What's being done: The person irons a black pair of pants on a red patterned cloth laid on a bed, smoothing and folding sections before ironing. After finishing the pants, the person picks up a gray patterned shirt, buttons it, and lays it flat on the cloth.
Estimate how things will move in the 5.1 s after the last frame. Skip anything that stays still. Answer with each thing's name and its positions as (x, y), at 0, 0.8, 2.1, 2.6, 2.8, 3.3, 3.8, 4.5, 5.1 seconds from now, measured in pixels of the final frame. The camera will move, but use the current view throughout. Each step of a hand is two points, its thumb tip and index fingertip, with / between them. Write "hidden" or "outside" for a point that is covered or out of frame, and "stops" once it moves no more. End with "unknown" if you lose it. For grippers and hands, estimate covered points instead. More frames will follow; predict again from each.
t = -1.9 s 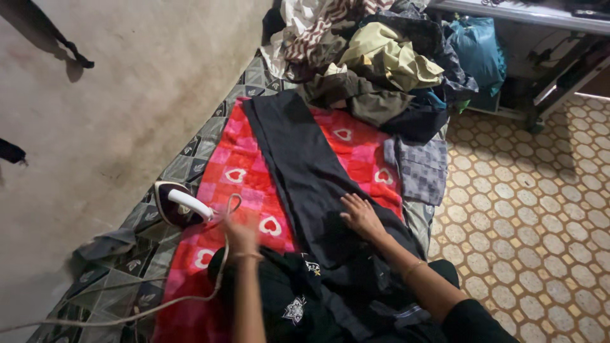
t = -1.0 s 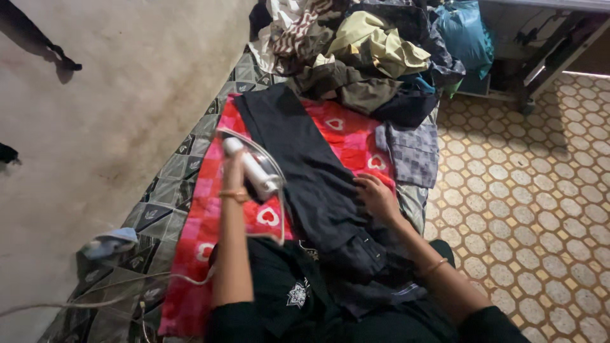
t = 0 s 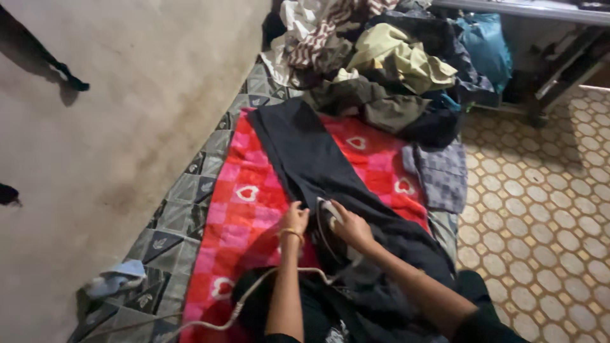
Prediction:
white and dark clothes iron: (334, 232) (346, 224) (343, 232) (329, 210) (333, 204) (357, 206) (360, 217) (367, 240) (418, 191)
left hand: (308, 210)/(299, 203) (304, 215)/(302, 208) (318, 246)/(314, 249) (313, 251)/(306, 254) (314, 246)/(303, 252) (304, 216)/(294, 221) (299, 207)/(290, 211) (326, 236)/(313, 242) (352, 222)/(341, 214)
right hand: (334, 223)/(335, 201) (347, 217)/(347, 195) (338, 224)/(335, 203) (324, 198)/(326, 182) (329, 193)/(331, 178) (354, 191)/(358, 178) (359, 205)/(362, 190) (363, 223)/(362, 208) (414, 187)/(426, 161)

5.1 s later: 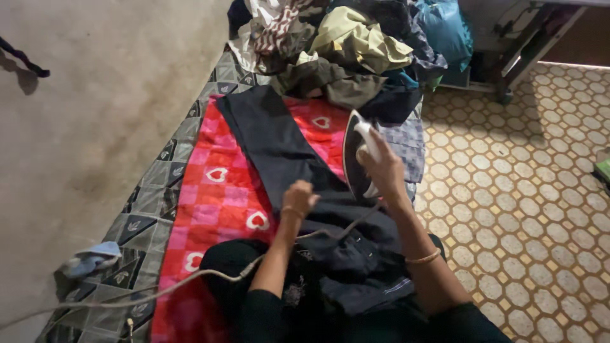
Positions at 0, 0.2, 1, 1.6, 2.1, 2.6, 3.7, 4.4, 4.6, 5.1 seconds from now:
white and dark clothes iron: (362, 157) (375, 148) (375, 164) (310, 187) (301, 169) (297, 159) (286, 189) (285, 185) (288, 180) (298, 166)
left hand: (319, 198)/(308, 191) (350, 217)/(349, 204) (347, 225)/(345, 203) (305, 215)/(301, 214) (262, 171)/(253, 172) (256, 170)/(256, 173) (252, 165)/(257, 176) (250, 166)/(254, 170) (252, 167)/(257, 176) (256, 166)/(258, 177)
right hand: (362, 155)/(372, 130) (380, 146)/(391, 120) (374, 157)/(380, 134) (301, 180)/(296, 163) (299, 163)/(298, 146) (293, 148)/(295, 135) (281, 179)/(281, 165) (282, 177)/(282, 162) (285, 172)/(285, 157) (298, 159)/(300, 143)

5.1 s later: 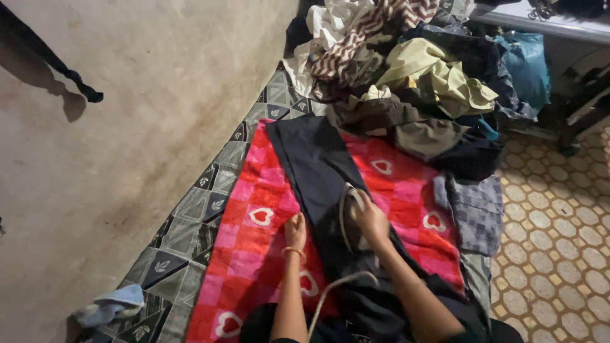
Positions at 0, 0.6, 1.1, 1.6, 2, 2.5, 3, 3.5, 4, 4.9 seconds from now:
white and dark clothes iron: (355, 217) (362, 210) (401, 259) (432, 254) (390, 234) (366, 243) (332, 171) (354, 241) (317, 197) (312, 213)
black pants: (343, 233) (343, 233) (350, 250) (365, 286) (360, 279) (360, 267) stops
left hand: (304, 207)/(302, 218) (325, 221)/(309, 226) (337, 247)/(324, 252) (336, 279)/(323, 276) (356, 289)/(384, 293) (271, 212)/(248, 207) (276, 220)/(251, 213) stops
right hand: (356, 209)/(360, 191) (360, 198)/(366, 182) (401, 239)/(405, 221) (434, 240)/(439, 215) (388, 220)/(391, 197) (363, 230)/(364, 212) (328, 156)/(331, 144) (353, 232)/(352, 213) (313, 188)/(315, 170) (306, 201)/(305, 185)

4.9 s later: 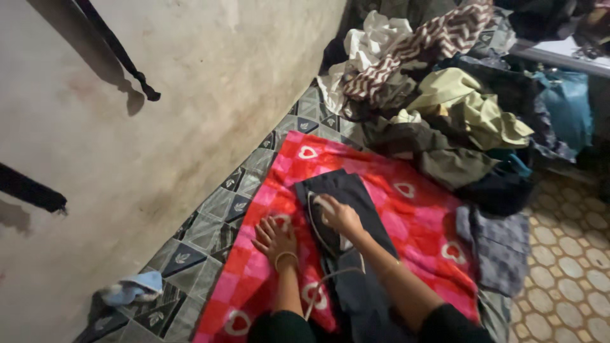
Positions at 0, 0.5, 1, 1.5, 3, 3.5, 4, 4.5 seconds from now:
white and dark clothes iron: (327, 224) (366, 292) (289, 220) (170, 245) stops
black pants: (367, 286) (367, 286) (367, 286) (367, 286) (367, 286) (367, 286) (367, 286) (352, 254)
left hand: (289, 223)/(266, 215) (312, 241)/(307, 245) (306, 232)/(291, 224) (198, 249)/(176, 248) (253, 225)/(250, 221) (322, 208)/(308, 200) (322, 205)/(314, 190) (311, 206)/(299, 190)
right hand: (323, 211)/(323, 195) (363, 278)/(360, 257) (332, 271)/(346, 228) (394, 246)/(401, 224) (417, 228)/(408, 229) (380, 218)/(382, 212) (356, 172)/(359, 171) (346, 174)/(352, 171)

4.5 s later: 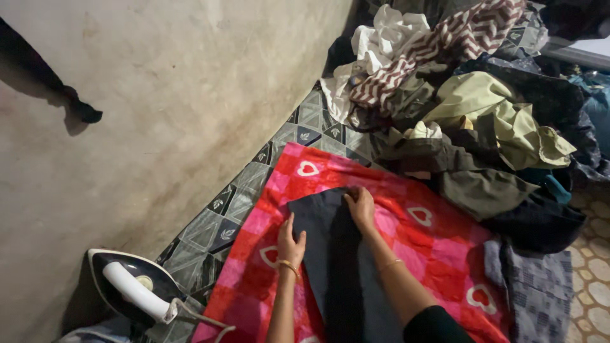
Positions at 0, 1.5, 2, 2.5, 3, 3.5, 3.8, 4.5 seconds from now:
black pants: (351, 286) (357, 240) (375, 292) (365, 299) (364, 303) (367, 302) (366, 232) (342, 165)
left hand: (304, 231)/(291, 213) (276, 108)/(268, 107) (301, 202)/(302, 190) (333, 301)/(334, 287) (313, 278)/(298, 271) (311, 235)/(310, 233) (317, 134)/(306, 134) (345, 253)/(331, 230)
right hand: (344, 194)/(352, 190) (337, 91)/(334, 75) (376, 163)/(369, 172) (389, 282)/(389, 267) (395, 277)/(402, 266) (368, 232)/(365, 235) (387, 159)/(376, 148) (383, 263)/(388, 240)

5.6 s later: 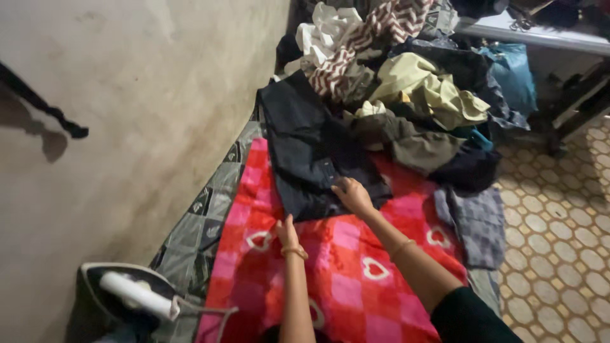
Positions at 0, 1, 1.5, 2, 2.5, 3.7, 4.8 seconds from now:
black pants: (310, 152) (310, 152) (310, 152) (310, 152) (310, 152) (287, 90) (300, 116)
gray checked shirt: (474, 226) (474, 226) (477, 226) (490, 214) (348, 266) (348, 266) (350, 252)
left hand: (288, 209)/(276, 213) (309, 222)/(301, 221) (347, 253)/(350, 258) (345, 253)/(350, 256) (269, 229)/(273, 228) (279, 221)/(282, 218) (325, 239)/(325, 242)
right hand: (333, 188)/(340, 181) (440, 227)/(442, 220) (451, 226)/(471, 214) (505, 200)/(515, 187) (378, 219)/(368, 219) (318, 42)/(309, 52) (333, 265)/(338, 245)

